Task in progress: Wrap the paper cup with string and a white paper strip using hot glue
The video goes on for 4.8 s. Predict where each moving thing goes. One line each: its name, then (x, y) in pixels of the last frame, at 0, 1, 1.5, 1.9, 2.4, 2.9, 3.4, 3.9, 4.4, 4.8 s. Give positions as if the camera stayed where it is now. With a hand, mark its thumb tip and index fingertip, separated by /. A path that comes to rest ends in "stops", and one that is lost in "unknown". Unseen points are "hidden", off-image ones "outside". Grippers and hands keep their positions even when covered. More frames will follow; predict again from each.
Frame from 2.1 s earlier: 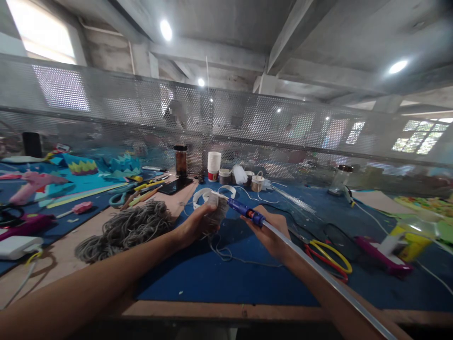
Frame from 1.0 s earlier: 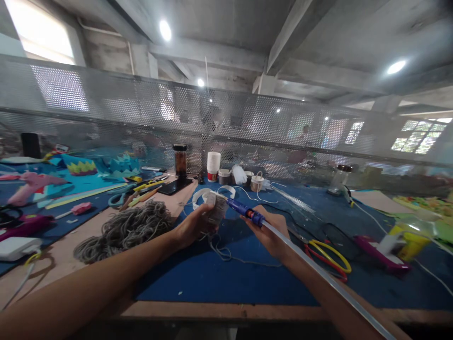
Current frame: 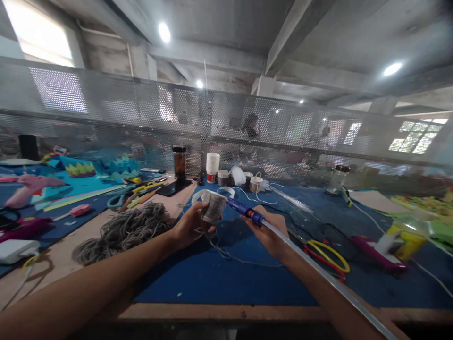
blue hot glue gun: (249, 215) (251, 215) (250, 216) (248, 216) (247, 216) (251, 214) (258, 201) (261, 210) (264, 220) (264, 220)
left hand: (210, 202)/(222, 209) (205, 199)/(220, 206) (207, 201)/(221, 207) (210, 204)/(222, 212) (214, 207)/(224, 218) (208, 199)/(220, 209) (207, 197)/(217, 201) (216, 206)/(220, 199) (219, 210)/(222, 202) (220, 211)/(226, 207)
right hand: (245, 218)/(251, 220) (246, 216)/(253, 220) (245, 218)/(251, 221) (244, 219)/(250, 221) (244, 220)/(250, 222) (244, 217)/(250, 219) (255, 202)/(256, 211) (236, 210)/(240, 210) (227, 211)/(229, 213) (228, 210)/(228, 210)

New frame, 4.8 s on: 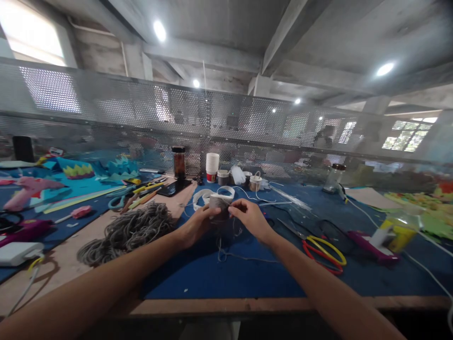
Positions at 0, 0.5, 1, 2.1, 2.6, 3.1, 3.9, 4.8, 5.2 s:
blue hot glue gun: (265, 217) (265, 217) (265, 217) (265, 217) (265, 217) (265, 217) (265, 217) (265, 217) (254, 211)
loose grey string strand: (222, 249) (224, 249) (224, 248) (230, 245) (231, 245) (232, 247) (233, 246) (221, 248) (220, 250)
left hand: (223, 209)/(228, 205) (226, 213)/(230, 210) (225, 212)/(230, 210) (224, 212)/(234, 207) (223, 213)/(234, 207) (220, 214)/(232, 209) (217, 206)/(228, 204) (212, 200)/(223, 200) (213, 201)/(226, 201)
right hand: (230, 208)/(230, 209) (233, 202)/(233, 207) (235, 201)/(234, 207) (237, 200)/(237, 206) (237, 200)/(237, 207) (237, 201)/(237, 207) (234, 202)/(234, 204) (249, 202)/(250, 203) (255, 214)/(264, 218)

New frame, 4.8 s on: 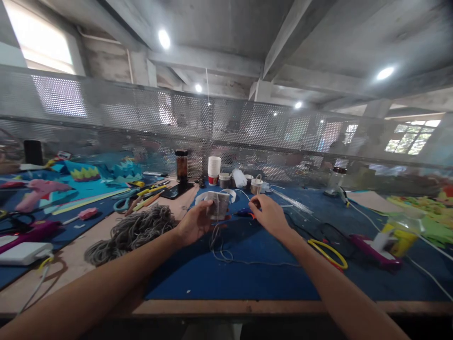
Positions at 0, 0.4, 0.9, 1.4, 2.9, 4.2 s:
blue hot glue gun: (245, 212) (255, 213) (260, 188) (260, 189) (245, 214) (246, 214)
right hand: (250, 205)/(251, 205) (256, 217)/(265, 221) (261, 197)/(261, 199) (254, 199)/(254, 198) (243, 220)/(246, 221) (244, 219)/(249, 222)

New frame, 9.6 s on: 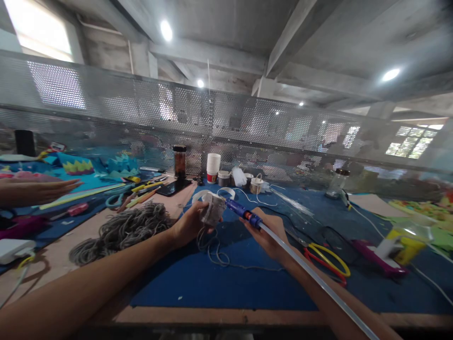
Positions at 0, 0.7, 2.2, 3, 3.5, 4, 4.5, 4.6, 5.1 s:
blue hot glue gun: (248, 216) (248, 216) (245, 218) (250, 214) (259, 201) (263, 211) (268, 222) (268, 222) hidden
left hand: (211, 203)/(222, 210) (208, 201)/(220, 208) (213, 207)/(222, 208) (207, 199)/(219, 207) (208, 201)/(220, 203) (217, 210)/(223, 205) (220, 214)/(225, 205) stops
right hand: (245, 222)/(250, 225) (245, 221)/(251, 226) (244, 223)/(248, 226) (244, 217)/(251, 222) (258, 202)/(258, 211) (236, 211)/(239, 210) (230, 212)/(232, 213) (233, 207)/(235, 209) (239, 202)/(238, 207)

